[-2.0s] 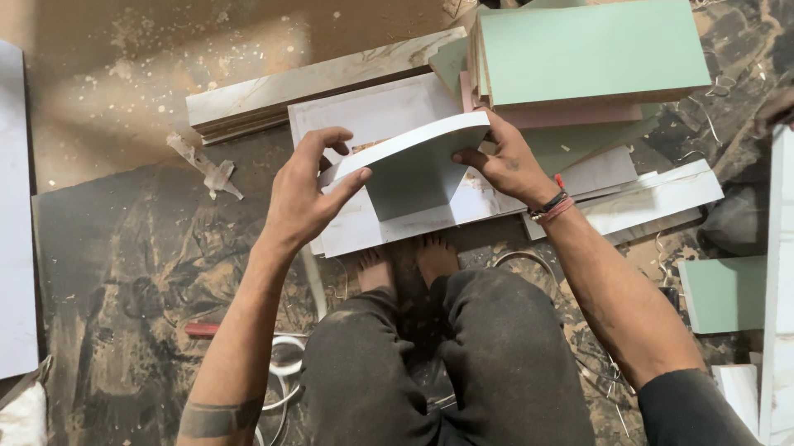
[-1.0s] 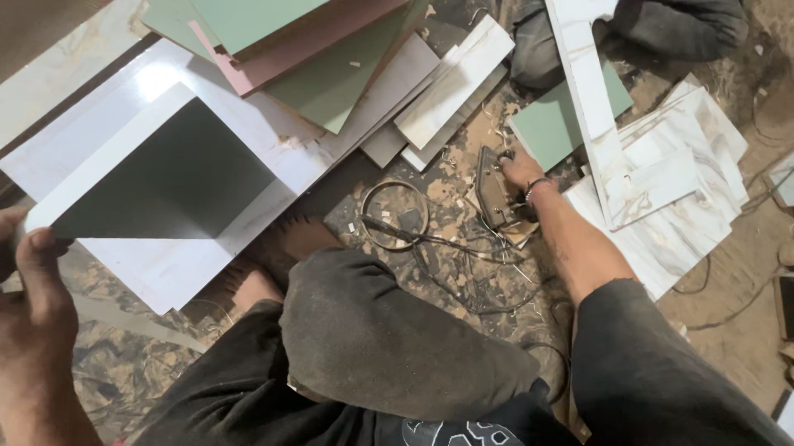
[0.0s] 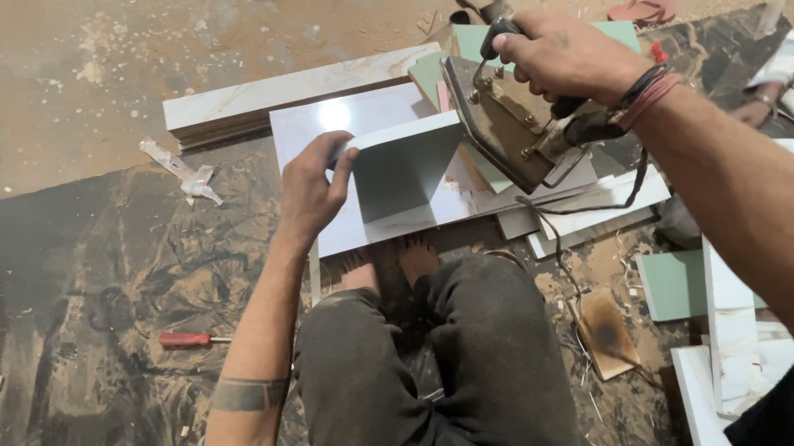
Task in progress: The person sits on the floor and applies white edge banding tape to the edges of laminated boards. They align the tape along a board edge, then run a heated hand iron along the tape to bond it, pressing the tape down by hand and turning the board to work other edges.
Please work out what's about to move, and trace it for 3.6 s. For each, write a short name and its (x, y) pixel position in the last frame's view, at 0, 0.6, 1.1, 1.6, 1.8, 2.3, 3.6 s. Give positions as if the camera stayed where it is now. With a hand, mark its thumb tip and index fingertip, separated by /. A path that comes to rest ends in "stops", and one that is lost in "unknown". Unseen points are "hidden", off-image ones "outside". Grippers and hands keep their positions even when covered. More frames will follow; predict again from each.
green laminated board: (403, 167) (373, 205) (357, 209) (361, 214) (361, 215) (372, 192) (376, 172)
metal hand iron: (515, 118) (403, 138) (397, 142) (393, 150) (392, 152) (422, 137) (632, 383)
white edge banding tape: (354, 144) (342, 158) (298, 302) (337, 176) (335, 178) (343, 165) (339, 230)
left hand: (354, 149)/(348, 137) (338, 158)/(341, 153) (342, 156)/(343, 172) (341, 180)/(340, 159) (341, 184)/(336, 164) (348, 174)/(346, 156) (302, 186)/(317, 186)
right hand: (499, 40)/(509, 53) (355, 69)/(376, 67) (346, 76)/(365, 68) (346, 85)/(371, 81) (347, 86)/(373, 74) (385, 70)/(410, 65) (630, 333)/(631, 334)

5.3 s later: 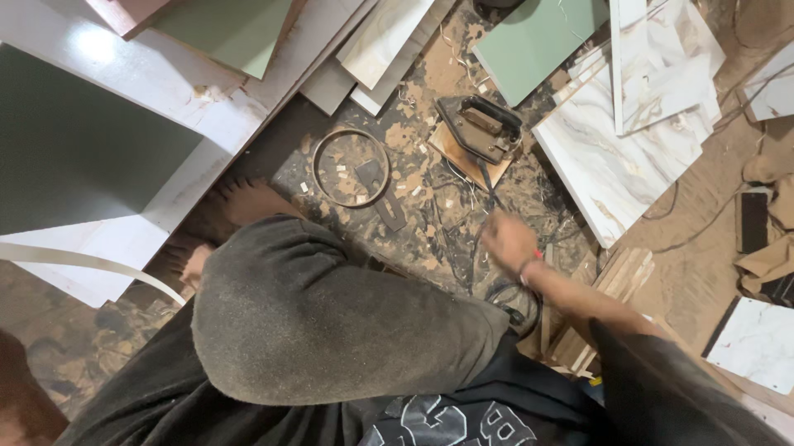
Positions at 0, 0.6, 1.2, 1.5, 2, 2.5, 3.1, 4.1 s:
green laminated board: hidden (38, 149) (24, 173) (35, 188) (48, 140) (85, 96) (36, 170) (102, 187)
white edge banding tape: hidden (72, 257) (37, 305) (84, 349) (68, 338) (114, 302) (98, 289) (11, 266)
right hand: (482, 236)/(493, 230) (476, 167)/(486, 154) outside outside outside outside outside (164, 107)/(146, 85)

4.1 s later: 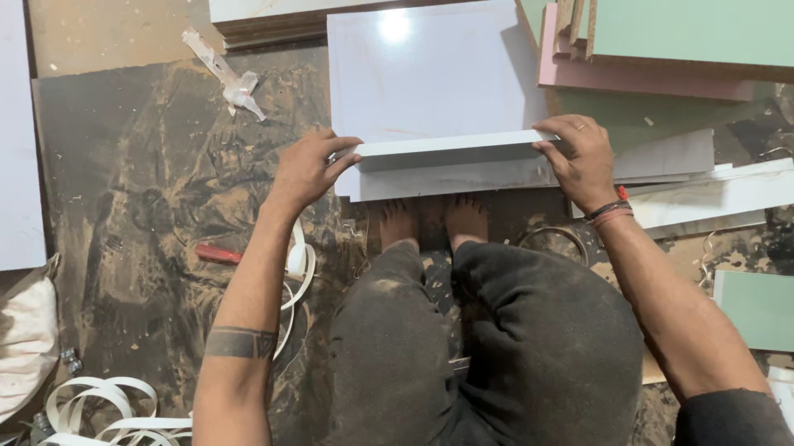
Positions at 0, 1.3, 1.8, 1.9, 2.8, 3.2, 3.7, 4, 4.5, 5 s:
green laminated board: (449, 154) (504, 153) (502, 149) (502, 152) (450, 157) (466, 156) (395, 164) (374, 164) (462, 159) (397, 166)
metal hand iron: hidden (686, 333) (638, 262) (639, 221) (530, 144) (607, 137) (442, 152) (421, 146) (601, 128) (440, 153)
white edge banding tape: (366, 150) (348, 153) (342, 152) (343, 153) (325, 167) (323, 167) (313, 262) (300, 246) (326, 249) (328, 256)
left hand: (356, 159)/(355, 146) (471, 148)/(471, 142) (471, 150)/(470, 143) (470, 150)/(469, 144) (415, 158)/(415, 151) (412, 156)/(410, 149) (367, 161)/(365, 157) (342, 162)/(340, 157) (365, 167)/(363, 161) (371, 166)/(366, 152)
right hand: (531, 145)/(536, 127) (686, 300)/(704, 300) (668, 227)/(659, 221) (678, 186)/(665, 182) (529, 97)/(545, 87) (622, 83)/(638, 81) (433, 99)/(454, 94) (410, 102)/(430, 94) (616, 77)/(628, 73) (434, 106)/(452, 97)

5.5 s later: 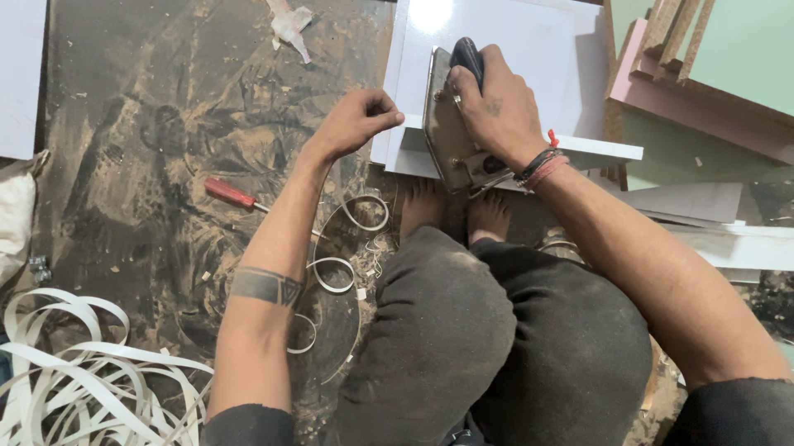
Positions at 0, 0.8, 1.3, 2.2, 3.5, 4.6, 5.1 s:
green laminated board: (558, 149) (558, 153) (558, 153) (558, 153) (516, 160) (529, 146) (512, 143)
metal hand iron: (459, 124) (440, 123) (441, 125) (441, 124) (649, 371) (654, 354) (654, 354)
white edge banding tape: (347, 213) (342, 209) (348, 211) (302, 238) hidden (343, 238) (343, 238)
left hand: (410, 115)/(398, 115) (418, 113)/(404, 116) (415, 101)/(404, 101) (375, 128)/(386, 98) (384, 132)/(382, 120) (393, 103)/(392, 81) (453, 153)/(459, 87)
right hand: (458, 69)/(480, 72) (442, 70)/(467, 66) (443, 69)/(470, 64) (443, 74)/(469, 69) (646, 337)/(656, 330) (466, 77)/(458, 79) (538, 105)/(536, 124)

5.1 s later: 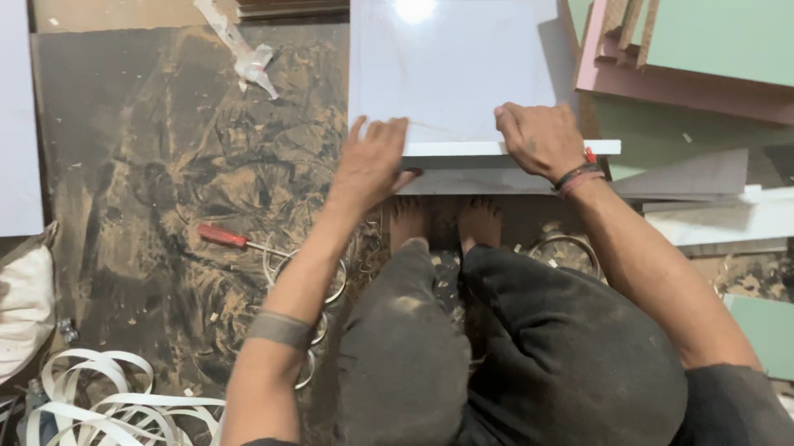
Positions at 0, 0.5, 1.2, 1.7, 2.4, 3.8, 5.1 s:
green laminated board: (478, 155) (494, 163) (520, 159) (493, 162) (479, 199) outside hidden
left hand: (421, 173)/(412, 108) (408, 174)/(401, 126) (553, 116)/(521, 89) (430, 117)/(416, 119) (358, 152)/(364, 158) (410, 213)/(421, 196) (371, 234)/(374, 223)
right hand: (500, 111)/(505, 129) (448, 118)/(479, 147) (579, 103)/(578, 135) (453, 130)/(461, 125) (565, 185)/(582, 178) outside (625, 101)/(634, 84)

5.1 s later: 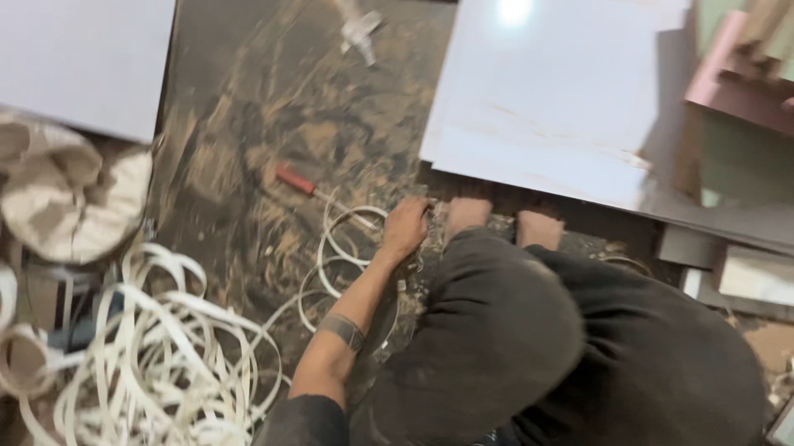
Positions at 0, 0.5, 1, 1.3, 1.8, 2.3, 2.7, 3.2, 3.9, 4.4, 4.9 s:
green laminated board: (782, 27) (791, 53) (758, 73) (600, 118) (623, 127) (619, 114) (646, 128) (664, 130) (652, 128) (645, 127) (583, 113)
metal hand iron: (701, 400) (701, 400) (701, 400) (701, 400) (701, 400) (701, 400) (701, 400) (701, 400) (705, 356) outside (743, 85)
white edge banding tape: (347, 242) (362, 233) (410, 105) (496, 76) (634, 72) (619, 65) (692, 79) (504, 75) (472, 79) (465, 73) (529, 60)
left hand: (427, 208)/(433, 199) (331, 200)/(327, 198) (393, 110)/(390, 105) (482, 94)/(478, 62) (641, 90)/(645, 66) (592, 75)/(595, 51) (664, 97)/(688, 78) (680, 96)/(672, 82) (676, 95)/(668, 87) (681, 82)/(672, 73) (563, 66)/(558, 54)
right hand: (734, 125)/(750, 108) (699, 108)/(696, 90) outside (693, 119)/(713, 90) (670, 119)/(709, 72) (749, 101)/(762, 70) (742, 106)/(751, 71) (766, 319)/outside (749, 315)/(738, 323) outside outside

